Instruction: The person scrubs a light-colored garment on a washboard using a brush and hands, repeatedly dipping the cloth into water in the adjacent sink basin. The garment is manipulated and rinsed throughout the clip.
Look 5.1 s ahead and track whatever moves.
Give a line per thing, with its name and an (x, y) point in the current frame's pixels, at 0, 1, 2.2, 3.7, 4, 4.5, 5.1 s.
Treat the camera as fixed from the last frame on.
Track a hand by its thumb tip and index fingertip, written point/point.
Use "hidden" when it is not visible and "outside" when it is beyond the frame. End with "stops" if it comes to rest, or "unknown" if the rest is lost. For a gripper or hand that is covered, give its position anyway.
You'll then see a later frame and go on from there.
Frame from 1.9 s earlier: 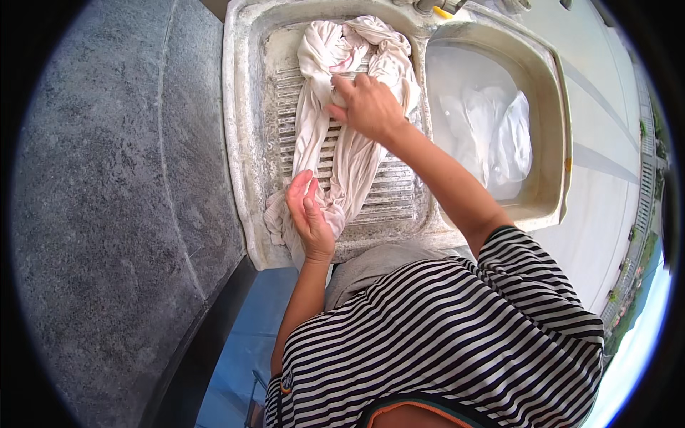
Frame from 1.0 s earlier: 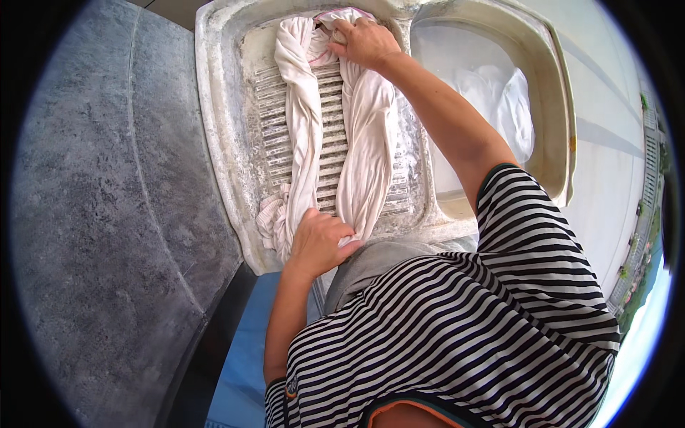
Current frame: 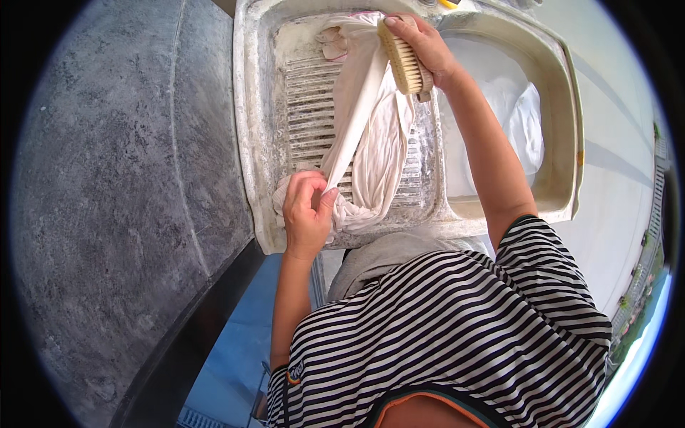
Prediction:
pale pink garment: (362, 123) (368, 135) (377, 93) (351, 119) (347, 131) (352, 78) (358, 107)
wooden scrub brush: (405, 59) (367, 47) (439, 72) (409, 52) (341, 99) (338, 118) (349, 174)
left hand: (335, 187)/(323, 186) (378, 204)/(373, 199) (373, 131)/(375, 113) (330, 110)/(293, 87) (348, 189)/(345, 177) (364, 214)/(361, 210) (382, 210)/(373, 203)
right hand: (384, 19)/(380, 22) (352, 52)/(363, 37) (428, 37)/(429, 33) (384, 13)/outside (326, 104)/(309, 71) (324, 144)/(319, 103) (340, 188)/(327, 158)

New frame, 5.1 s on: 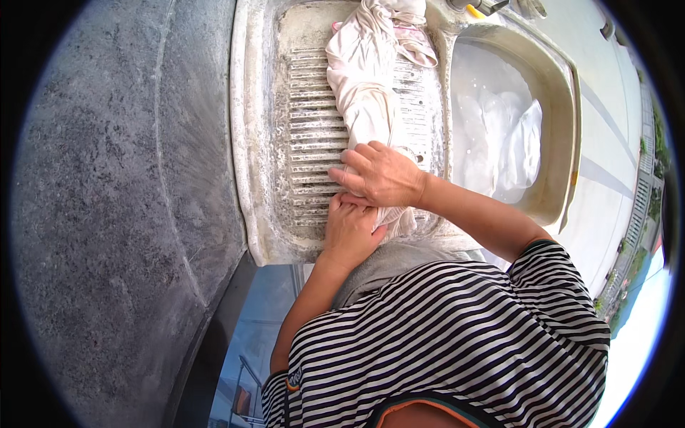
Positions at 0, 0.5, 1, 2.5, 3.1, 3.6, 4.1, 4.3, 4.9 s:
pale pink garment: (369, 107) (302, 109) (374, 113) (365, 132) (371, 107) (369, 109) (367, 105) (363, 128) (379, 124)
wooden scrub brush: (355, 182) (401, 34) (356, 169) (338, 57) (345, 166) (353, 186) (357, 180) (355, 43) (483, 57)
left hand: (385, 221)/(376, 213) (247, 223)/(242, 208) (362, 232)/(364, 237) (338, 192)/(324, 177) (369, 220)/(364, 212) (372, 232)/(368, 234) (377, 225)/(374, 215) (373, 221)/(373, 213) (294, 187)/(306, 183)
right hand: (343, 195)/(333, 162) outside (346, 183)/(344, 159) (335, 62)/(330, 52) (337, 176)/(336, 163) (340, 208)/(342, 181) (347, 206)/(353, 181) (341, 43)/(349, 27) (432, 10)/(432, 2)

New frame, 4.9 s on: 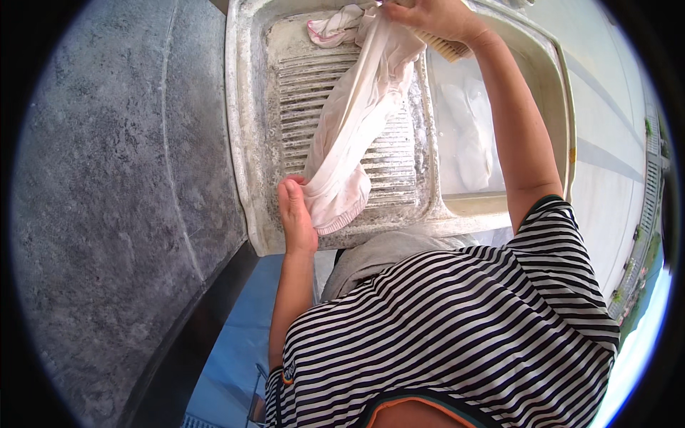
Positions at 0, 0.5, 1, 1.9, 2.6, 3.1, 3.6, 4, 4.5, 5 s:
pale pink garment: (353, 116) (357, 127) (359, 120) (347, 133) (347, 104) (347, 117) (338, 128) (337, 121) (356, 112) (357, 107)
wooden scrub brush: (439, 41) (344, 52) (365, 40) (343, 120) (437, 30) (359, 41) (356, 79) (353, 114) (349, 164) (355, 163)
left hand: (287, 180)/(299, 178) (358, 199)/(353, 194) (361, 202)/(354, 194) (361, 204)/(350, 194) (353, 204)/(351, 195) (376, 207)/(372, 200) (376, 215)/(368, 208) (292, 183)/(302, 170) (375, 221)/(386, 222) (380, 212)/(390, 212)
right hand: (383, 8)/(385, 2) (327, 53)/(340, 34) (347, 42)/(360, 31) (334, 128)/(338, 112) outside (341, 42)/(353, 26) (346, 47)/(341, 35) (354, 32)/(354, 14) (342, 181)/(335, 159) (344, 181)/(342, 155)

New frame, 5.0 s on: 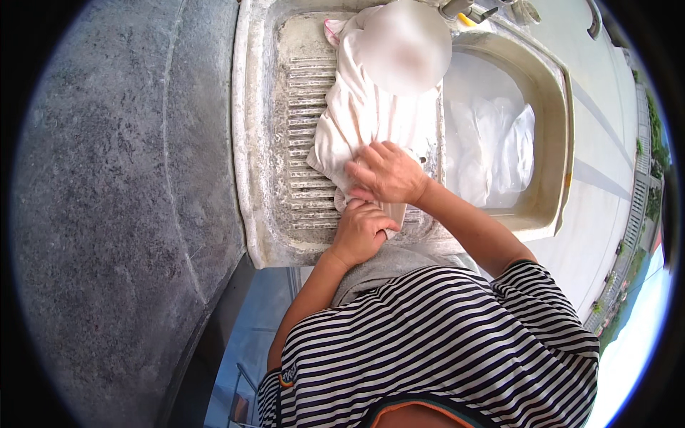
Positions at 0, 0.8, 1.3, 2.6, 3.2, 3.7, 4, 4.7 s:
pale pink garment: (369, 116) (356, 130) (367, 124) (344, 129) (354, 108) (368, 118) (363, 132) (376, 112)
wooden scrub brush: (364, 177) (339, 37) (425, 76) (401, 98) (361, 145) (370, 166) (382, 74) (358, 174)
left hand: (383, 227)/(394, 229) (347, 226)/(354, 229) (339, 144)/(337, 132) (272, 168)/(277, 159) (358, 190)/(347, 171) (379, 234)/(376, 213) (370, 220)/(370, 205) (367, 215)/(362, 209)
right hand: (350, 194)/(352, 166) (330, 42)/(337, 34) (395, 43)/(406, 32) (394, 100)/(389, 94) (348, 155)/(355, 118) (356, 174)/(361, 136) (363, 90)/(378, 60) (345, 171)/(350, 129)

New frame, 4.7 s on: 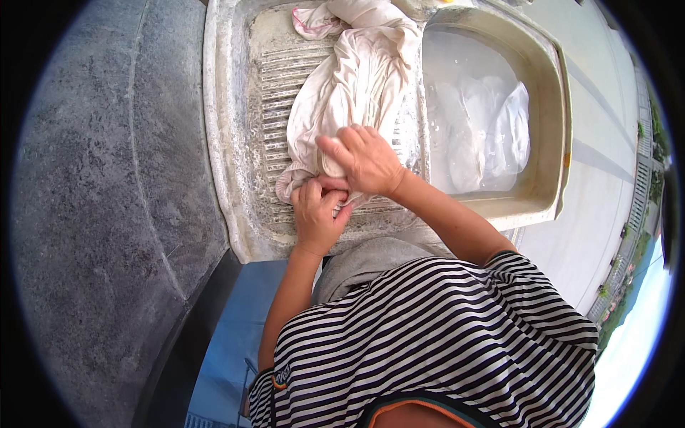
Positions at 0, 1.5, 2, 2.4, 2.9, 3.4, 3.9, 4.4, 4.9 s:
pale pink garment: (353, 98) (340, 86) (344, 104) (350, 95) (350, 96) (348, 110) (364, 81) (344, 134) (341, 82)
wooden scrub brush: (335, 163) (390, 17) (327, 53) (323, 23) (324, 35) (333, 40) (412, 51) (342, 94) (317, 117)
left hand: (351, 205)/(344, 198) (333, 170)/(325, 161) (349, 190)/(346, 181) (352, 193)/(351, 182) (356, 185)/(348, 180) (342, 225)/(324, 232) (360, 120)/(358, 95) (335, 213)/(342, 215) (309, 228)/(309, 233)
right hand: (321, 161)/(324, 118) (373, 35)/outside (313, 72)/(317, 44) (304, 40)/(310, 16) (301, 52)/(309, 24) (305, 57)/(310, 29) (406, 11)/(408, 1) (327, 114)/(326, 83) (305, 134)/(301, 103)

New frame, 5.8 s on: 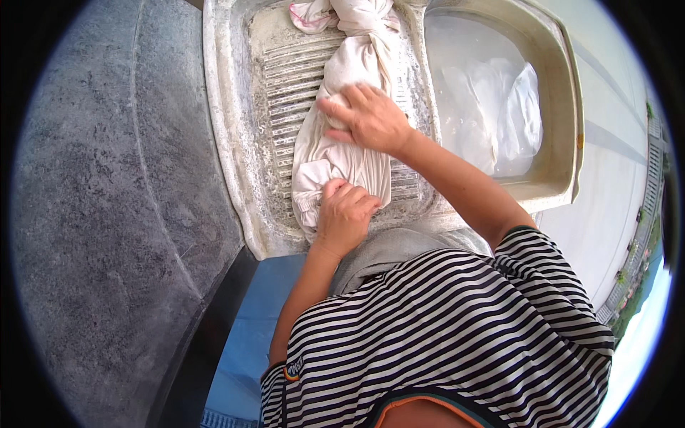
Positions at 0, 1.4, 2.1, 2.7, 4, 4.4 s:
pale pink garment: (348, 150) (340, 116) (352, 128) (351, 128) (350, 133) (349, 136)
wooden scrub brush: (340, 111) (275, 32) (281, 24) stops
left hand: (375, 204)/(376, 204) (375, 200)/(376, 196) (333, 96)/(323, 90) (325, 97)/(323, 95) stops
right hand: (326, 129)/(321, 95) (283, 46)/(273, 27) (339, 74)/(336, 54) stops

